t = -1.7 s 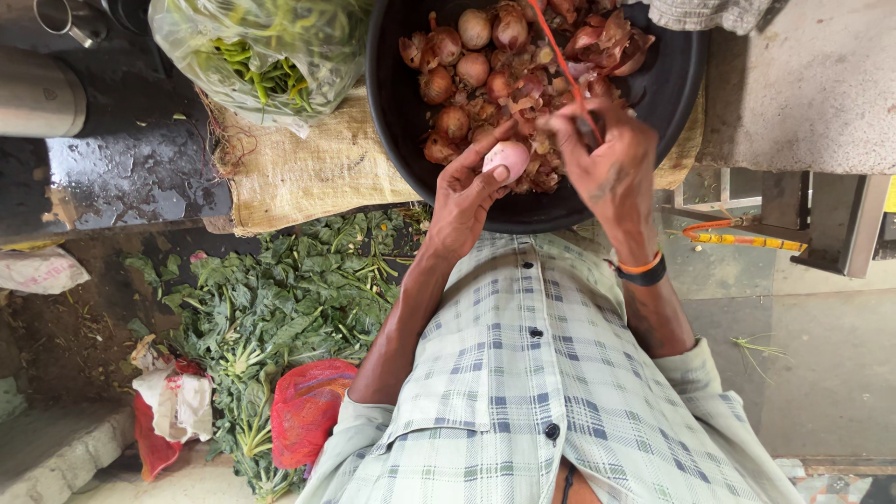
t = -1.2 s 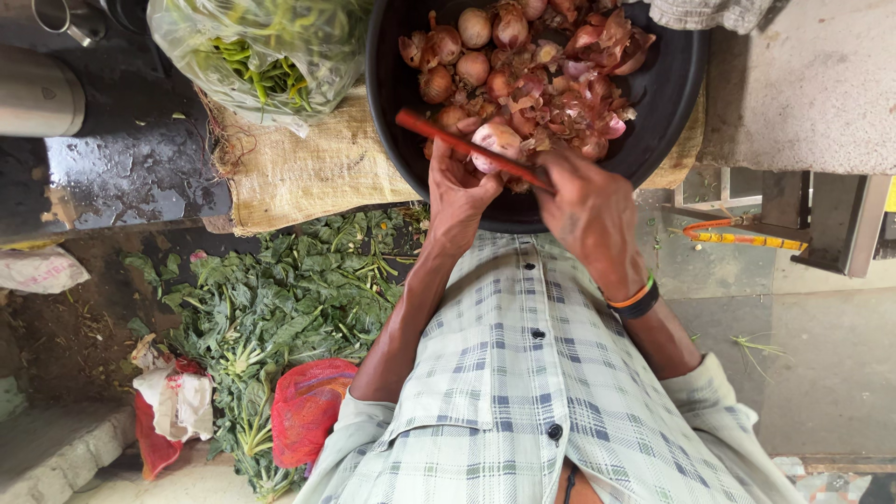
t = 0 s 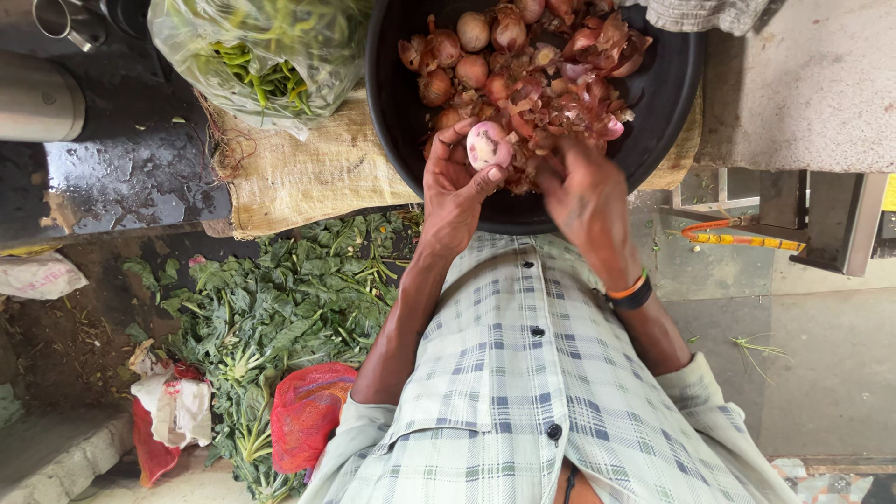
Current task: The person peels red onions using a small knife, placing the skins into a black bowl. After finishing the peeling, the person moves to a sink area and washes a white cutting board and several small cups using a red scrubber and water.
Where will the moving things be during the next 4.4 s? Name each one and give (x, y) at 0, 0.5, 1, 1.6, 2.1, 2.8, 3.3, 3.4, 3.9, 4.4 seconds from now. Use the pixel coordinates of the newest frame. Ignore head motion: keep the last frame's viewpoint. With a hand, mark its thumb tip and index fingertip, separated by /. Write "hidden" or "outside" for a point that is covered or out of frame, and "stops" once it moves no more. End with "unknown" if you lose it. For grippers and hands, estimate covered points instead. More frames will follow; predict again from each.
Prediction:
red-bladed knife: (521, 137) (567, 57) (483, 129) (510, 143) (477, 135) (485, 118) (481, 128) (471, 134) (476, 130) (535, 75)
left hand: (501, 170)/(475, 123) (501, 173)/(484, 121) (501, 169)/(479, 115) (488, 166)/(475, 115) (468, 158)/(481, 122) (477, 173)/(476, 118) (487, 175)/(459, 114) (486, 177)/(458, 117) (482, 166)/(458, 105) (483, 167)/(464, 123)
right hand: (535, 159)/(543, 146) (554, 130)/(561, 110) (537, 173)/(538, 150) (537, 172)/(537, 158) (535, 174)/(538, 154) (543, 164)/(549, 140) (534, 178)/(536, 157) (531, 182)/(535, 147) (527, 171)/(539, 152) (515, 152)/(537, 129)

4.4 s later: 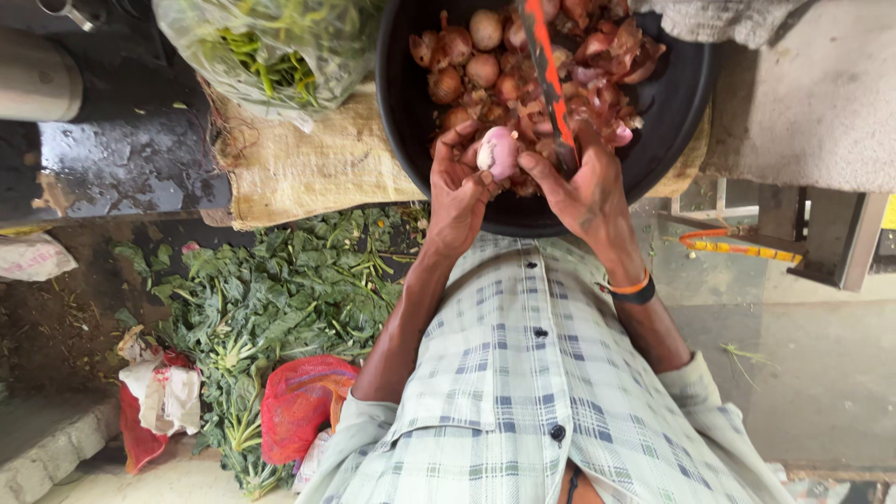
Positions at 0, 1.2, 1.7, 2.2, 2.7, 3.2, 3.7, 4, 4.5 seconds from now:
red-bladed knife: (550, 81) (502, 144) (486, 157) (489, 158) (536, 153) (521, 145) (576, 76) (487, 138) (532, 140)
pink onion with dark blemishes: (498, 153) (491, 151) (481, 144) (488, 147) (509, 150) (497, 149) stops
left hand: (493, 171)/(475, 125) (465, 155)/(486, 120) (444, 140)/(468, 130) (464, 144)/(483, 137) (505, 169)/(495, 128) (493, 159)/(485, 129) (500, 165)/(493, 126) (498, 162)/(488, 121) (503, 166)/(479, 124)
right hand: (527, 157)/(549, 135) (542, 177)/(550, 166) (531, 182)/(540, 174) (534, 186)/(541, 170) (530, 180)/(545, 175) (544, 177)/(552, 174) (556, 126)/(568, 129) (539, 175)/(543, 161) (565, 126)/(586, 119)

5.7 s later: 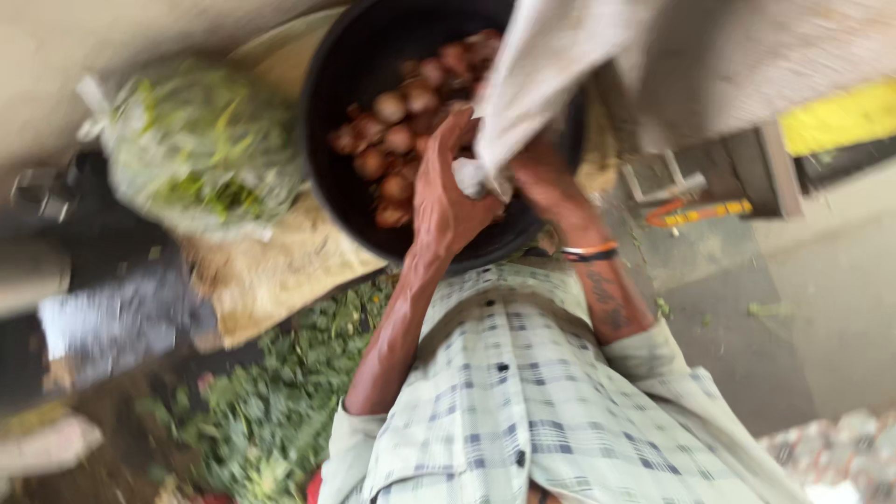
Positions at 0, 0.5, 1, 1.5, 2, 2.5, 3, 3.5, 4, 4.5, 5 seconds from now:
pink onion with dark blemishes: hidden (509, 155) (516, 161) (515, 151) (525, 144) (536, 135) (549, 125) (554, 152) (556, 152) (545, 151) (546, 152)
off-white cloth: (539, 70) (566, 42) (535, 49) (536, 42) outside outside outside outside (575, 59) (591, 67) (597, 74)
left hand: (498, 198)/(459, 117) (534, 187)/(492, 113) (531, 191)/(509, 124) (529, 190)/(506, 121) (511, 140)/(478, 107) (548, 140)/(510, 84) (540, 151)/(503, 72) (587, 171)/(550, 93) (561, 172)/(524, 110) (560, 190)/(555, 117) (560, 179)/(516, 100)
right hand: (491, 147)/(486, 117) (543, 121)/(522, 132) (529, 116)/(519, 120) (518, 116)/(504, 127) (528, 142)/(535, 102) (549, 144)/(533, 180) (565, 117)/(545, 167) (560, 117)/(543, 127) (591, 108)/(547, 115) (571, 114)/(546, 141) (591, 116)/(565, 115)

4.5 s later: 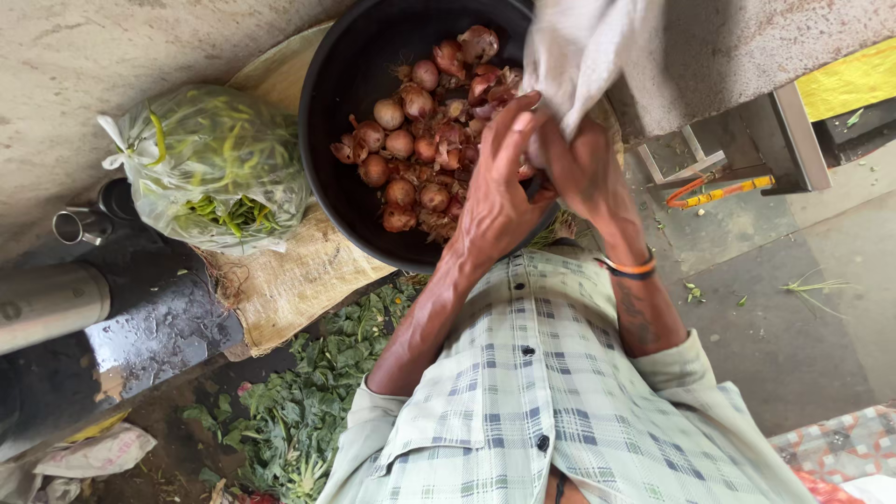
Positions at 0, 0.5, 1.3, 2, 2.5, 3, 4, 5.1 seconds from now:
pink onion with dark blemishes: (538, 144) (538, 144) (539, 149) hidden hidden (596, 168) (888, 19) hidden
off-white cloth: (581, 53) (589, 60) outside outside outside (528, 52) stops
left hand: (557, 181)/(541, 110) (555, 171)/(498, 97) (571, 178)/(534, 88) (578, 137)/(543, 91) (581, 121)/(554, 80) (579, 191)/(595, 121) (529, 183)/(487, 123) (386, 219)/(379, 206)
right hand: (560, 104)/(539, 133) (581, 104)/(558, 105) (542, 122)/(531, 123) (579, 96)/(517, 136) (567, 115)/(526, 150) (617, 138)/(582, 120) (887, 70)/outside (489, 187)/(488, 174)

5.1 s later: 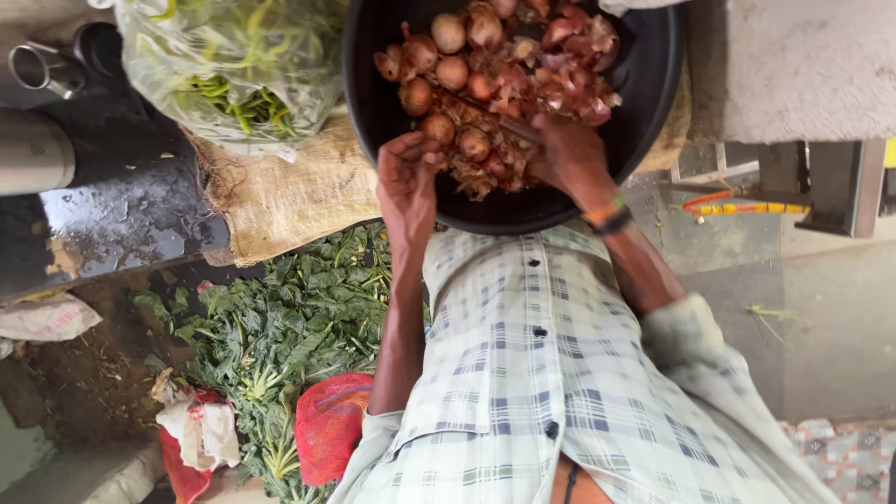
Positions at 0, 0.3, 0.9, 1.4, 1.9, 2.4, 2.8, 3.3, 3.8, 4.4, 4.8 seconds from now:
red-bladed knife: (497, 119) (592, 76) (612, 83) (570, 60) (551, 85) (514, 109) (553, 135) (545, 60) (599, 64) (511, 116) (578, 63)
round pink onion: (483, 28) (483, 28) (498, 23) (487, 107) (517, 112) (506, 122) (504, 114) (544, 138) (527, 123) (511, 121) (518, 129)
left hand: (427, 155)/(422, 138) (459, 96)/(459, 77) (508, 38)/outside (487, 88)/(441, 74) (534, 138)/(484, 69) (528, 142)/(496, 95) (522, 132)/(490, 86) (555, 152)/(534, 107) (538, 146)/(510, 89) (526, 142)/(489, 97) (530, 154)/(501, 105)
right hand: (538, 145)/(540, 131) (613, 123)/(584, 129) (630, 150)/(608, 154) (574, 140)/(563, 137) (561, 148)/(578, 149) (547, 169)/(566, 152) (555, 185)/(573, 171) (558, 164)/(568, 145) (577, 127)/(584, 118) (560, 165)/(573, 145) (551, 145)/(565, 122)

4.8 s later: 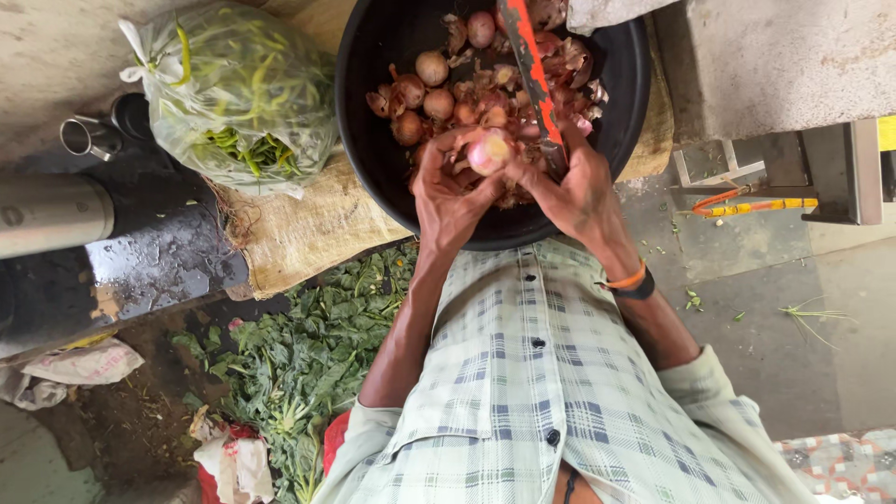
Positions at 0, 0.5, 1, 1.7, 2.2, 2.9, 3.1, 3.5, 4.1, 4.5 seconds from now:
red-bladed knife: (538, 87) (560, 78) (536, 100) (564, 68) (538, 92) (489, 169) (502, 90) (512, 116) (475, 125) (504, 97)
round pink onion: (491, 151) (486, 161) (491, 167) (486, 164) (473, 156) (461, 155) (461, 162) (459, 161) (458, 160) (482, 169)
left hand: (505, 173)/(474, 131) (497, 180)/(471, 136) (507, 185)/(473, 141) (494, 191)/(466, 132) (482, 174)/(449, 126) (476, 174)/(436, 137) (479, 182)/(432, 143) (477, 181)/(440, 143) (471, 176)/(430, 151) (495, 193)/(471, 150)
right hand: (522, 163)/(535, 140) (532, 126)/(539, 113) (529, 142)/(549, 132) (519, 116)/(523, 105) (537, 129)/(547, 114) (498, 183)/(507, 170) (497, 158)/(519, 140) (515, 150)/(521, 127) (506, 175)/(513, 163) (488, 172)/(503, 127)

